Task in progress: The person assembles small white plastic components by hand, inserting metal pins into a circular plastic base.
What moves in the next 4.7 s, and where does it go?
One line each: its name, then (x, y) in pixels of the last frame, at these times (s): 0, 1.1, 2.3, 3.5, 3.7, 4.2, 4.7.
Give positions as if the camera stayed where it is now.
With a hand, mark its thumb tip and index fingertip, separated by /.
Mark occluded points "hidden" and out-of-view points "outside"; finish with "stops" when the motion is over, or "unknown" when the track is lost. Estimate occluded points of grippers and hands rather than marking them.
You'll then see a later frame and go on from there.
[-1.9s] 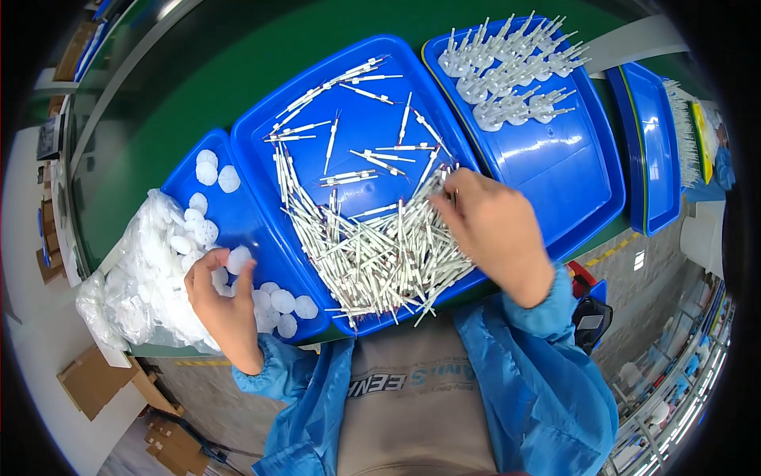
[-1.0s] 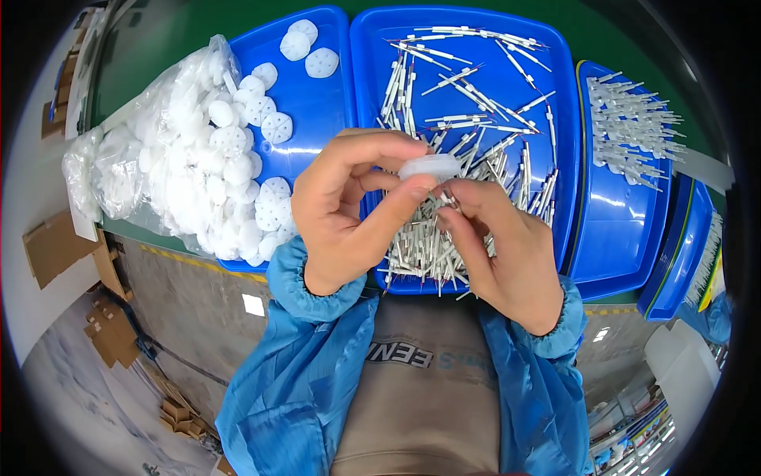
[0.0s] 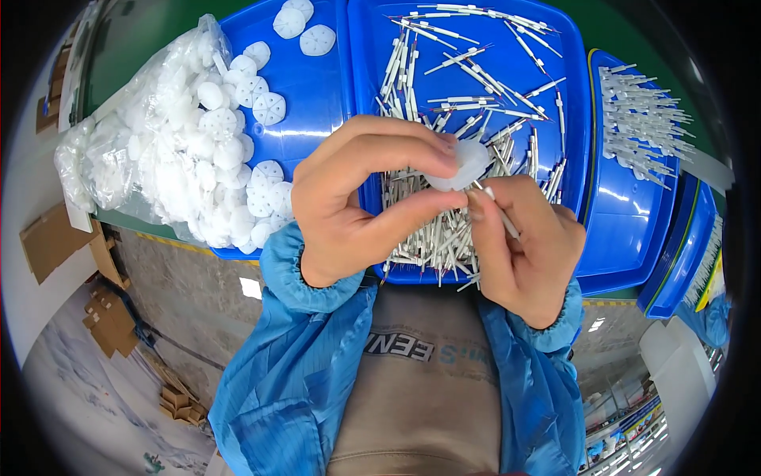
white perforated plastic disc: (460, 165) (451, 228) (425, 169) (455, 179) (440, 192) (468, 238) (427, 218)
white sleeved metal pin: (499, 211) hidden (443, 232) hidden hidden hidden hidden
white sleeved metal pin: hidden hidden hidden (493, 220) (466, 219) hidden hidden
left hand: (445, 194)/(439, 157) (443, 267)/(439, 220) (425, 199)/(420, 153) (437, 202)/(441, 170) (459, 241)/(437, 180) (442, 295)/(440, 241) (437, 255)/(433, 232)
right hand: (466, 204)/(475, 193) (429, 251)/(443, 218) (515, 163)/(518, 153) (455, 212)/(469, 201) (446, 223)/(450, 205) (427, 247)/(446, 212) (427, 244)/(435, 216)

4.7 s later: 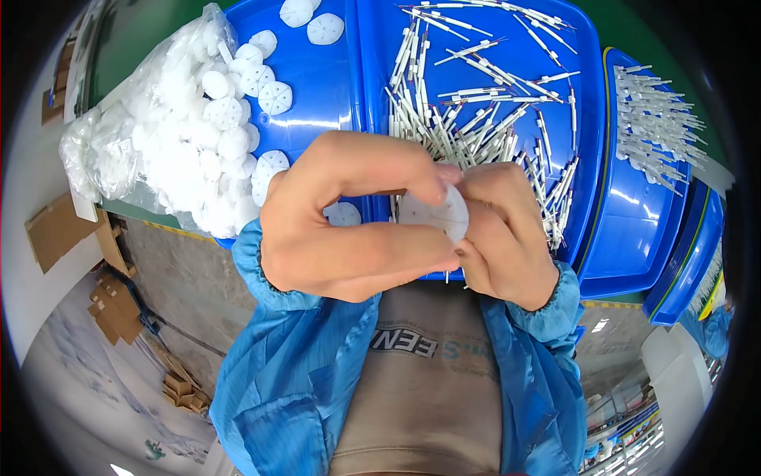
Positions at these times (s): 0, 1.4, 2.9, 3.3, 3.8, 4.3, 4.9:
white perforated plastic disc: (435, 214) (413, 135) (450, 203) (452, 206) (458, 240) (439, 144) (446, 177)
white sleeved metal pin: hidden (404, 226) hidden hidden hidden (421, 230) hidden
white sleeved metal pin: hidden (420, 217) hidden hidden hidden (442, 221) hidden
white sleeved metal pin: (573, 112) (573, 112) (573, 112) (573, 112) (577, 112) (488, 194) (502, 217)
left hand: (444, 252)/(442, 229) (371, 146)/(385, 108) (448, 250)/(444, 190) (452, 245)/(452, 228) (434, 310)/(434, 237) (407, 152)/(420, 117) (451, 214)/(432, 158)
right hand: (434, 241)/(444, 213) (461, 201)/(454, 188) (440, 231)/(451, 200) (454, 261)/(462, 215) (578, 119)/(586, 116) (479, 207)/(468, 187) (474, 196)/(470, 196)

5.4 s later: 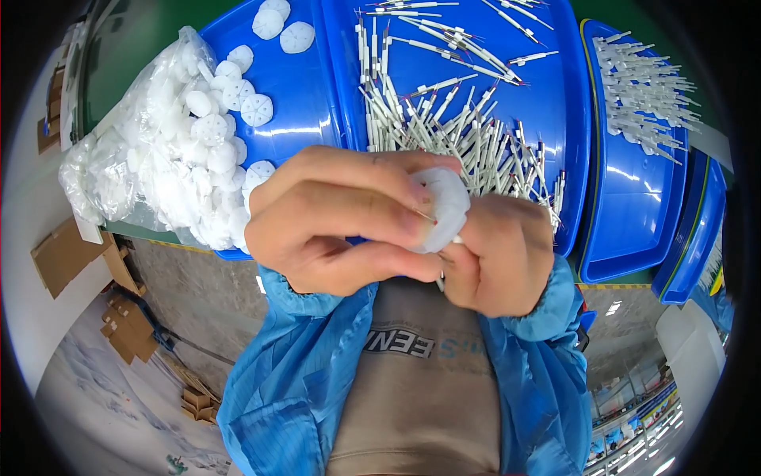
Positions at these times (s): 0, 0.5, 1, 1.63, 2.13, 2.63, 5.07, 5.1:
white perforated plastic disc: (438, 209) (433, 191) (367, 239) (368, 162) (345, 142) (366, 150) (444, 88) (439, 88)
white sleeved metal pin: hidden hidden hidden hidden (457, 128) (416, 168) hidden hidden
left hand: (419, 288)/(406, 202) (431, 230)/(427, 200) (360, 309)/(325, 243) (335, 195)/(327, 151) (302, 168)/(308, 124) (333, 173)/(335, 137) (420, 128)/(405, 59) (422, 131)/(409, 61)
right hand: (422, 239)/(431, 204) (447, 234)/(451, 208) (447, 104)/(450, 84) (500, 136)/(506, 119) (464, 156)/(466, 135) (428, 188)/(424, 177) (447, 113)/(463, 73) (447, 111)/(461, 71)

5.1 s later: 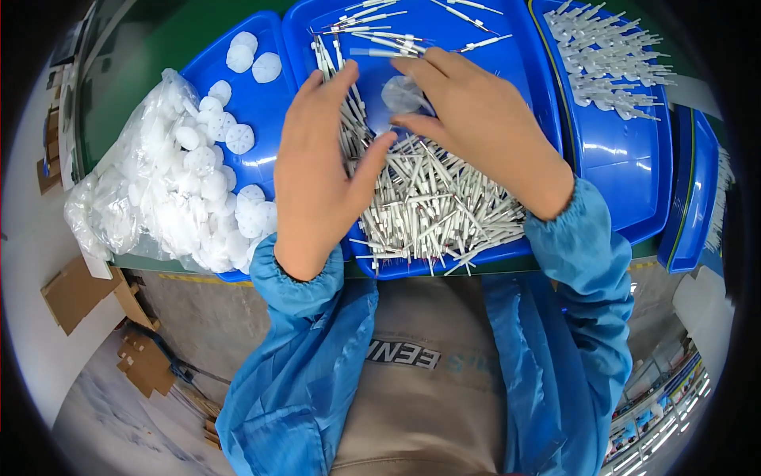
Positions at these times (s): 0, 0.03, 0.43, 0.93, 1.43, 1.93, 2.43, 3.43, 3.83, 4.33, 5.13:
white perforated plastic disc: (402, 94) (398, 95) (398, 93) (394, 99) (591, 166) (634, 97) hidden hidden hidden hidden hidden
white perforated plastic disc: hidden hidden hidden hidden hidden hidden (399, 148) (396, 140) (406, 147) (405, 155) (409, 187)
white sleeved metal pin: hidden hidden hidden hidden hidden hidden (458, 128) (465, 180) (443, 176) (444, 176) hidden
left hand: (383, 136)/(355, 73) (386, 138)/(360, 75) (398, 153)/(385, 98) (308, 143)/(291, 92) (268, 109)/(263, 62) (252, 113)/(268, 61) (400, 164)/(414, 127) (392, 167)/(366, 128) (400, 180)/(380, 137) (400, 186)/(387, 142) (429, 246)/(395, 177)
right hand: (409, 117)/(417, 76) (409, 115)/(415, 74) (424, 103)/(421, 87) (428, 119)/(421, 83) (590, 194)/(600, 144) (649, 124)/(657, 109) (490, 135)/(495, 124) (430, 178)/(442, 159) (437, 187)/(432, 177) (432, 191)/(432, 173) (405, 211)/(420, 176)

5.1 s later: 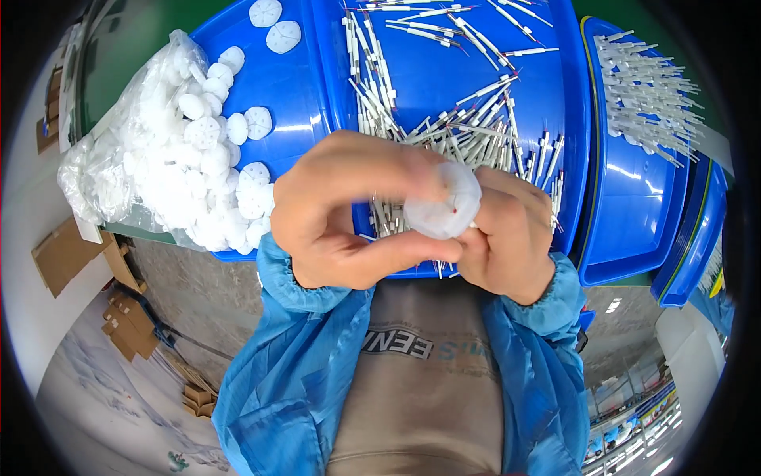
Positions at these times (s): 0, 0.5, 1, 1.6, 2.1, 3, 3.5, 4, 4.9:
white perforated plastic disc: (442, 200) (463, 213) (419, 158) (417, 143) (426, 170) (463, 209) (428, 146) (422, 140) (423, 150)
white sleeved metal pin: hidden hidden (428, 232) (436, 217) hidden hidden (445, 214) (416, 218) (417, 220)
white sleeved metal pin: hidden hidden (530, 149) (460, 177) (458, 193) hidden hidden (436, 211) (438, 219)
white sleeved metal pin: hidden hidden hidden (555, 135) (555, 135) (555, 135) (542, 141) (474, 162) (484, 218)
left hand: (451, 263)/(430, 189) (443, 240)/(453, 238) (407, 181)/(402, 124) (397, 172)/(391, 127) (436, 215)/(411, 158) (438, 243)/(456, 234) (411, 169)/(408, 124) (388, 154)/(398, 120) (393, 168)/(401, 132)
right hand: (427, 217)/(450, 185) (464, 238)/(468, 223) (531, 142)/(542, 137) (454, 186)/(453, 185) (437, 212)/(441, 184) (471, 220)/(466, 211) (539, 139)/(555, 131) (451, 178)/(459, 157) (461, 199)/(459, 198)

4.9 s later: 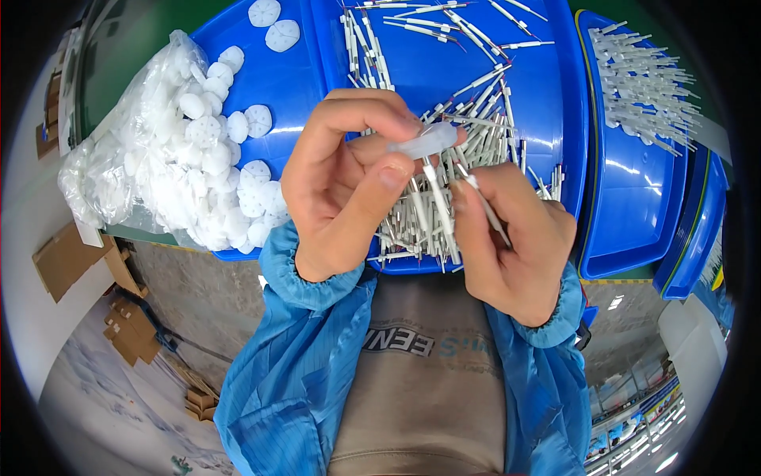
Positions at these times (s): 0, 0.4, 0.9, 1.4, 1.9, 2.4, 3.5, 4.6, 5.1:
white perforated plastic disc: (424, 142) (419, 149) (423, 151) (429, 168) (443, 190) (437, 195) (405, 134) (445, 222) (447, 190)
white sleeved metal pin: (441, 211) (425, 218) (425, 216) (428, 243) hidden hidden (413, 212) hidden hidden
white sleeved metal pin: (487, 207) (484, 206) (473, 203) (461, 193) hidden hidden hidden hidden hidden
left hand: (395, 159)/(402, 124) (387, 171)/(397, 131) (402, 173)/(418, 138) (433, 211)/(406, 154) (446, 237)/(433, 188) (438, 233)/(421, 184) (374, 158)/(373, 113) (450, 283)/(422, 209) (436, 218)/(436, 208)
right hand: (463, 192)/(462, 191) (457, 194)/(457, 195) (456, 193)/(456, 194) (441, 202)/(431, 185) (440, 219)/(449, 193) (453, 220)/(450, 203) (463, 190)/(457, 163) (423, 238)/(443, 213) (460, 215)/(461, 204)

